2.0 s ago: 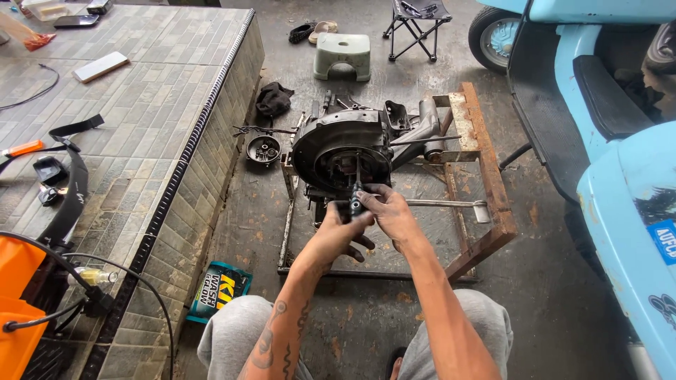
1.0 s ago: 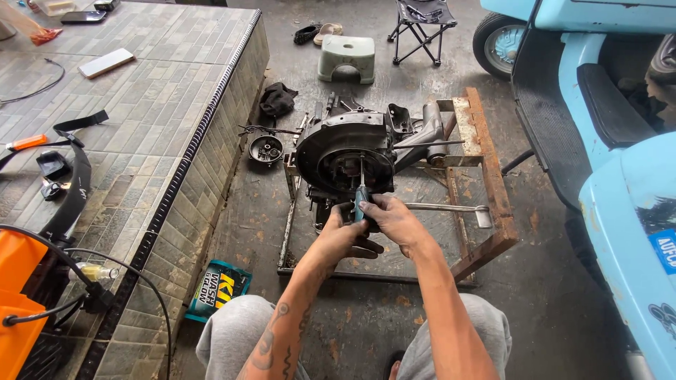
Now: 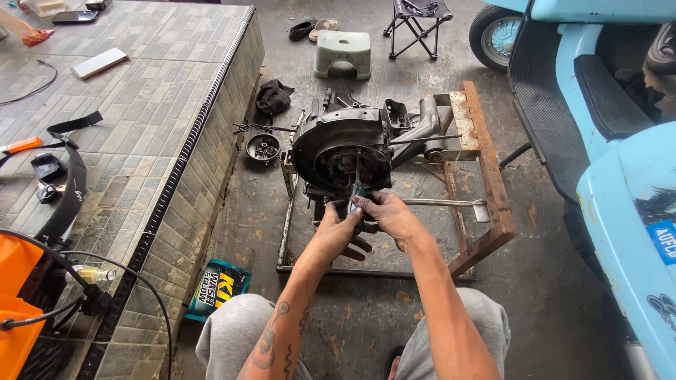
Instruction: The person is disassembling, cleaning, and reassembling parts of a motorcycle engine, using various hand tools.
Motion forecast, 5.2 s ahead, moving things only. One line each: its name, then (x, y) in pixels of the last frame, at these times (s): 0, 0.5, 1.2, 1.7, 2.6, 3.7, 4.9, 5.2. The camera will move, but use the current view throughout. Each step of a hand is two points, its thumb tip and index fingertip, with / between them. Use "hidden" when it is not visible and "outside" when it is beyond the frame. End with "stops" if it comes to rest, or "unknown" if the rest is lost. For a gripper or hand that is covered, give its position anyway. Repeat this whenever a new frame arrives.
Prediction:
left hand: (364, 209)/(353, 208) (365, 202)/(352, 210) (370, 218)/(355, 207) (367, 216)/(350, 210) (366, 219)/(348, 211) stops
right hand: (351, 199)/(352, 203) (354, 194)/(355, 198) (355, 197)/(356, 201) (348, 204)/(353, 201) (347, 197)/(359, 188) (348, 207)/(349, 200) (353, 201)/(354, 198) (359, 200)/(357, 194)

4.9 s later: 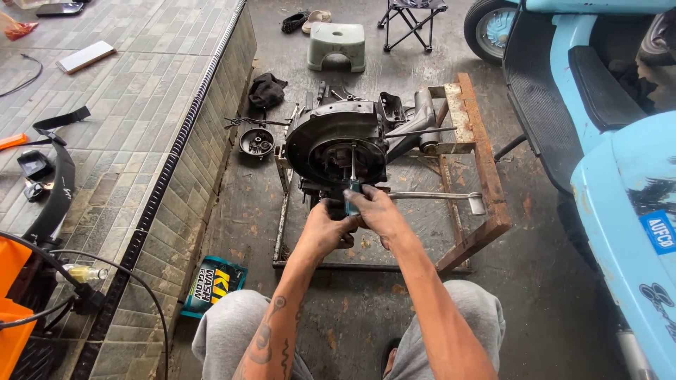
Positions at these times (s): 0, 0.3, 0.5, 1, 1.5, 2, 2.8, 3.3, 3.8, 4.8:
teal and black screwdriver: (353, 185) (351, 184) (350, 183) (353, 184) (352, 184) (354, 182) (356, 183) (372, 188) (375, 190) (378, 188)
left hand: (363, 216)/(348, 210) (364, 217)/(350, 212) (359, 215)/(345, 210) (362, 210)/(345, 206) (364, 215)/(344, 210) (363, 211)/(344, 201) (367, 215)/(341, 198) (336, 190)/(319, 185) (352, 155)/(337, 168) (349, 167)/(347, 175)
right hand: (348, 194)/(349, 192) (354, 193)/(352, 188) (334, 199)/(341, 190) (346, 196)/(348, 185) (345, 192)/(342, 191) (354, 185)/(355, 181) (352, 186)/(350, 188) (363, 197)/(363, 196) (369, 205)/(368, 198) (372, 204)/(373, 192)

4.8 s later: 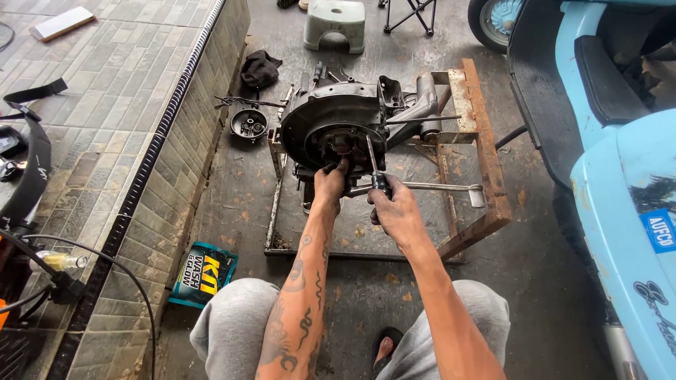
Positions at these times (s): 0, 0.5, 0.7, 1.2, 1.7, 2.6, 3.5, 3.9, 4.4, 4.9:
teal and black screwdriver: (378, 177) (418, 176) (415, 183) (464, 211) (405, 195) (367, 192) (353, 188) (356, 182) (360, 181) (358, 173)
left hand: (347, 154)/(345, 162) (343, 158)/(344, 163) (342, 158)/(345, 163) (342, 157)/(347, 165) (344, 161)/(344, 166) (354, 162)/(349, 170) (346, 159)/(337, 158) (350, 170)/(347, 171) (353, 204)/(355, 195) (353, 203)/(352, 195)
right hand: (372, 194)/(373, 181) (413, 184)/(412, 189) (410, 188)/(410, 195) (447, 209)/(452, 227) (394, 203)/(396, 204) (358, 193)/(360, 201) (343, 195)/(350, 206) (342, 196)/(348, 198) (354, 183)/(350, 191) (352, 176)/(347, 181)

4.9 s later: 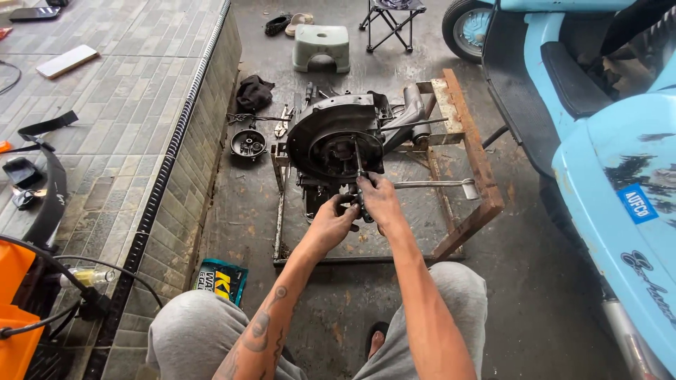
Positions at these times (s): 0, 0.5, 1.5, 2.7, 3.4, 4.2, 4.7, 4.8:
left hand: (358, 204)/(356, 198) (355, 203)/(353, 197) (366, 209)/(358, 218) (348, 204)/(352, 221) (354, 208)/(356, 216) (357, 213)/(354, 220) stops
right hand: (357, 178)/(352, 184) (353, 176)/(349, 185) (345, 176)/(343, 185) (341, 188)/(339, 194) (347, 175)/(344, 181) (343, 190)/(351, 190) (337, 194)/(344, 194) (336, 199)/(345, 205)

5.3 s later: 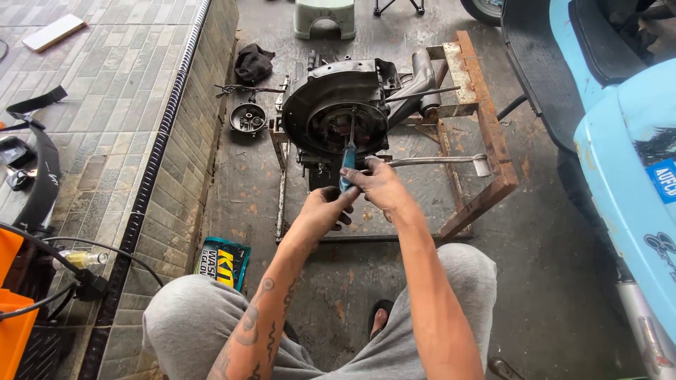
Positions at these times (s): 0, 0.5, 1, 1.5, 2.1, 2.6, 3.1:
left hand: (358, 188)/(352, 202) (353, 185)/(353, 203) (351, 180)/(357, 201) (359, 194)/(362, 209) (357, 189)/(357, 204) (354, 186)/(357, 204) (363, 201)/(355, 200)
right hand: (337, 168)/(344, 169) (338, 169)/(344, 169) (342, 172)/(350, 169) (342, 164)/(344, 178) (343, 167)/(346, 168) (343, 167)/(346, 172) (334, 171)/(347, 184)

